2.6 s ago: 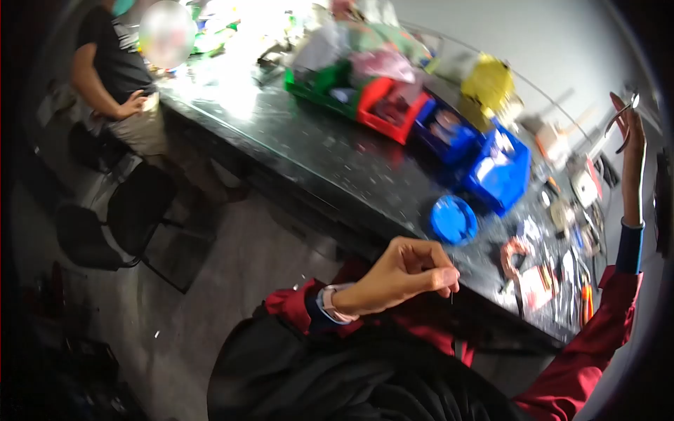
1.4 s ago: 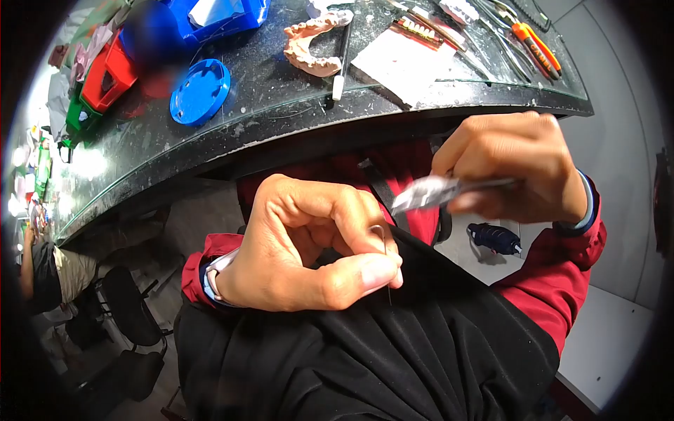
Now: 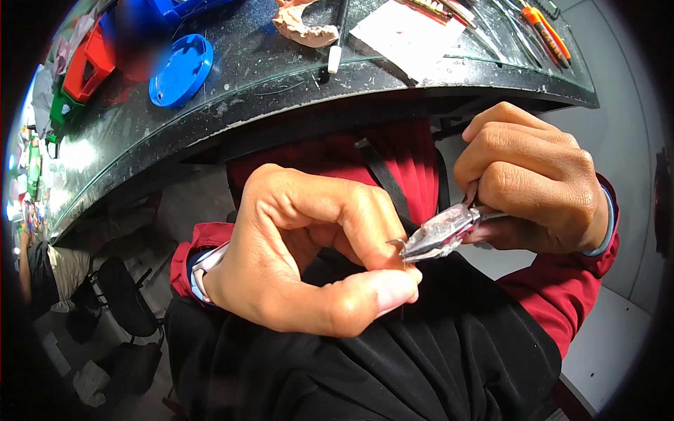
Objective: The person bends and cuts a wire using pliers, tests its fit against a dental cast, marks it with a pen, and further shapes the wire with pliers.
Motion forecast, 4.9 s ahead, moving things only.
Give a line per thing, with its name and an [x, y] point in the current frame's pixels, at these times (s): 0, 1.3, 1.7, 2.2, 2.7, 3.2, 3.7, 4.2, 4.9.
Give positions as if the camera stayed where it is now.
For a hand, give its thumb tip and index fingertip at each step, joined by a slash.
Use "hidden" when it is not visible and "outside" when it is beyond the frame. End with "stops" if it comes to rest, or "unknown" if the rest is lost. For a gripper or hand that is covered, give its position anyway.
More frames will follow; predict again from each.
thin metal wire: [401, 263] [404, 271] [412, 259] [419, 197] [421, 142] [420, 98] [426, 93] [376, 170] [386, 180]
silver steel pliers: [463, 219] [470, 223] [472, 214] outside [522, 15] stops
pink dental cast: [298, 23] [298, 23] [298, 23] [298, 23] [298, 23] [298, 23] [293, 7] [381, 136] [391, 137]
left hand: [389, 287]/[353, 282] [393, 324]/[359, 296] [407, 294]/[384, 271] [390, 212]/[402, 200] [400, 176]/[402, 142] [331, 48]/outside [348, 52]/outside [392, 214]/[312, 148] [390, 203]/[366, 123]
right hand: [457, 253]/[494, 207] [456, 260]/[493, 196] [460, 247]/[489, 188] [547, 9]/outside [420, 171]/[443, 138] [414, 129]/[426, 118] [418, 128]/[427, 113] [384, 191]/[403, 167] [385, 199]/[411, 181]

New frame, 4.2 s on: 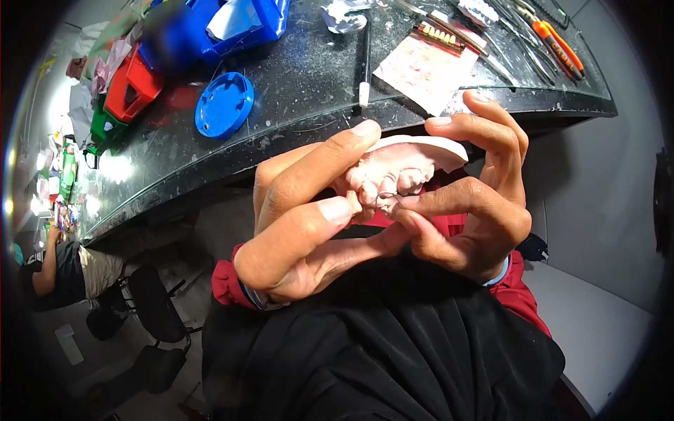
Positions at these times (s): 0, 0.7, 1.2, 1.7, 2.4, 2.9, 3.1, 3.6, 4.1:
thin metal wire: [394, 200] [403, 208] [392, 190] [389, 186] [370, 171] stops
pink dental cast: [398, 171] [407, 171] [395, 167] [390, 167] [366, 159] [362, 157] stops
left hand: [407, 236]/[335, 192] [407, 227]/[374, 171] [408, 239]/[361, 165] [412, 242]/[359, 162] [395, 226]/[346, 152] [372, 215]/[338, 151] [373, 213]/[341, 149] [381, 216]/[341, 149] [391, 228]/[338, 151]
right hand: [401, 217]/[416, 197] [401, 224]/[423, 209] [390, 210]/[405, 181] [393, 214]/[403, 190] [386, 194]/[394, 171] [382, 193]/[386, 171] stops

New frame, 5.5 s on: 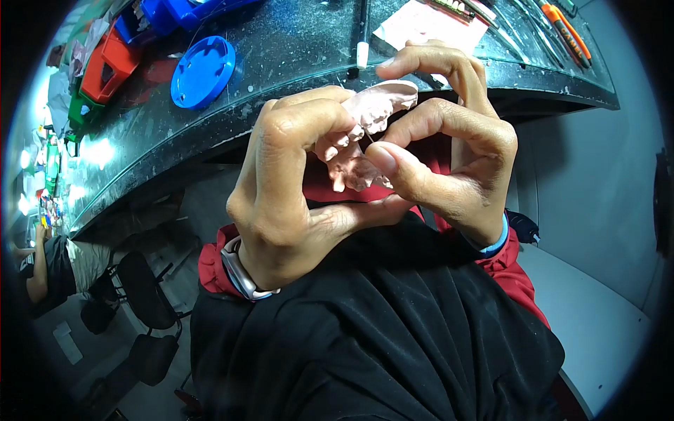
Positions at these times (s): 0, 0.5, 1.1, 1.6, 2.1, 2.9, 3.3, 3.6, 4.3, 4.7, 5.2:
thin metal wire: [370, 137] [369, 137] [377, 159] [389, 248] [386, 256] [387, 227] [381, 224] [381, 219] [379, 212] [368, 194] [360, 172]
pink dental cast: [360, 132] [359, 132] [356, 144] [362, 232] [366, 236] [370, 206] [364, 201] [363, 196] [360, 194] [342, 181] [343, 165]
black pen with white end: [364, 28] [364, 28] [364, 28] [364, 28] [413, 2] [526, 212] [487, 255] [486, 250] [476, 234] [474, 225] [469, 186]
left hand: [389, 204]/[347, 115] [390, 206]/[346, 115] [393, 208]/[336, 118] [396, 311]/[352, 187] [390, 320]/[343, 201] [400, 283]/[350, 175] [397, 282]/[346, 174] [400, 264]/[364, 162] [394, 262]/[352, 156] [390, 257]/[326, 145] [377, 239]/[322, 132]
right hand: [382, 165]/[388, 145] [385, 164]/[390, 144] [445, 106]/[432, 93] [396, 23]/[367, 7] outside [527, 259]/[563, 183] [448, 263]/[484, 221] [444, 244]/[473, 208] [480, 262]/[494, 209] [436, 261]/[427, 214] [383, 209]/[446, 163]

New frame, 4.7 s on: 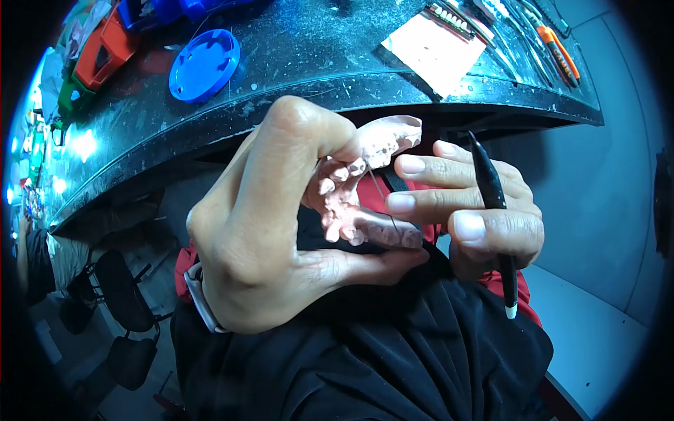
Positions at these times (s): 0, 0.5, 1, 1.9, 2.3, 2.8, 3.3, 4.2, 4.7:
thin metal wire: [382, 197] [376, 176] [388, 106] [395, 133] [371, 159] [433, 249] [441, 269] [463, 348] [461, 339]
silver steel pliers: [536, 40] [536, 40] [536, 40] [536, 40] [536, 40] [541, 24] [563, 18] [496, 259] [493, 262]
pink dental cast: [356, 184] [353, 169] [310, 56] [322, 34] stops
black pen with white end: [498, 221] [486, 191] [486, 160] [508, 149] [373, 28] stops
left hand: [394, 259]/[357, 147] [380, 242]/[348, 135] [364, 90]/[306, 17] [351, 105]/[354, 89] [334, 118]/[329, 102] [403, 185]/[432, 180] [407, 200]/[441, 197] [430, 303]/[437, 324] [428, 296]/[436, 314]
right hand: [448, 259]/[449, 215] [392, 212]/[464, 170] [396, 133]/[463, 118] [433, 89]/[484, 74] [443, 16]/outside [526, 17]/[542, 36] [570, 17]/[557, 14] [513, 301]/[516, 249] [503, 296]/[512, 246]

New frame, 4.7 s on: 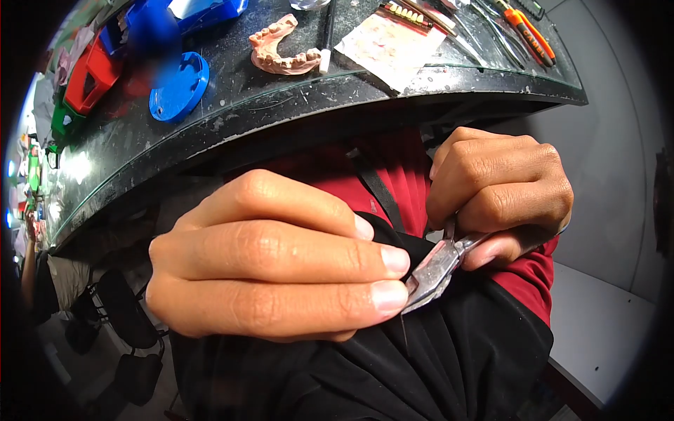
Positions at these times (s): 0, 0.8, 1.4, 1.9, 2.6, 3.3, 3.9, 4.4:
thin metal wire: [403, 328] [390, 294] [381, 271] [376, 239] [394, 224] [403, 289] [405, 289] [425, 299]
silver steel pliers: [453, 249] [445, 230] [435, 207] [437, 191] [424, 188] [418, 235] [418, 236] [426, 239]
left hand: [371, 284]/[365, 299] [370, 293]/[370, 272] [366, 276]/[359, 235] [371, 267]/[353, 219] [359, 234]/[370, 210] [353, 290]/[368, 279] [356, 282]/[369, 276] [370, 300]/[380, 287]
right hand: [455, 284]/[470, 231] [444, 258]/[464, 213] [439, 235]/[458, 193] [439, 228]/[461, 186] [443, 204]/[459, 181] [444, 249]/[443, 226] [440, 246]/[451, 224] [444, 254]/[435, 235]

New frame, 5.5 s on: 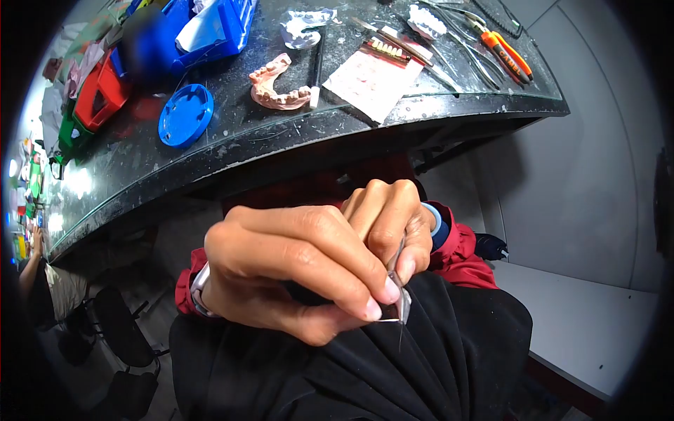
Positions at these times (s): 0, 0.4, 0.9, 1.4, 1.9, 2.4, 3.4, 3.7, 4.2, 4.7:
thin metal wire: [398, 322] [406, 311] [349, 237] [320, 225] [332, 226] [341, 194] [355, 215] [339, 195] [307, 207] [305, 209]
silver steel pliers: [395, 276] [401, 263] [493, 71] [470, 59] stops
orange-handled wire cutters: [503, 53] [503, 53] [503, 53] [505, 47] [562, 72] [394, 202] [379, 215] [382, 213] [562, 75] [516, 56]
left hand: [370, 322]/[362, 310] [374, 309]/[372, 306] [319, 251]/[318, 245] [287, 232]/[275, 235] [293, 233]/[284, 233] [305, 189]/[312, 187] [341, 220]/[348, 216] [312, 204]/[320, 199] [279, 217]/[284, 215] [280, 220]/[284, 217]
right hand: [396, 285]/[385, 276] [406, 272]/[393, 265] [495, 82]/[498, 74] [504, 52]/[515, 57] [551, 82]/[554, 86] [399, 231]/[372, 208] [368, 226]/[359, 208] [380, 220]/[374, 191] [547, 74]/[553, 79] [525, 57]/[529, 53]

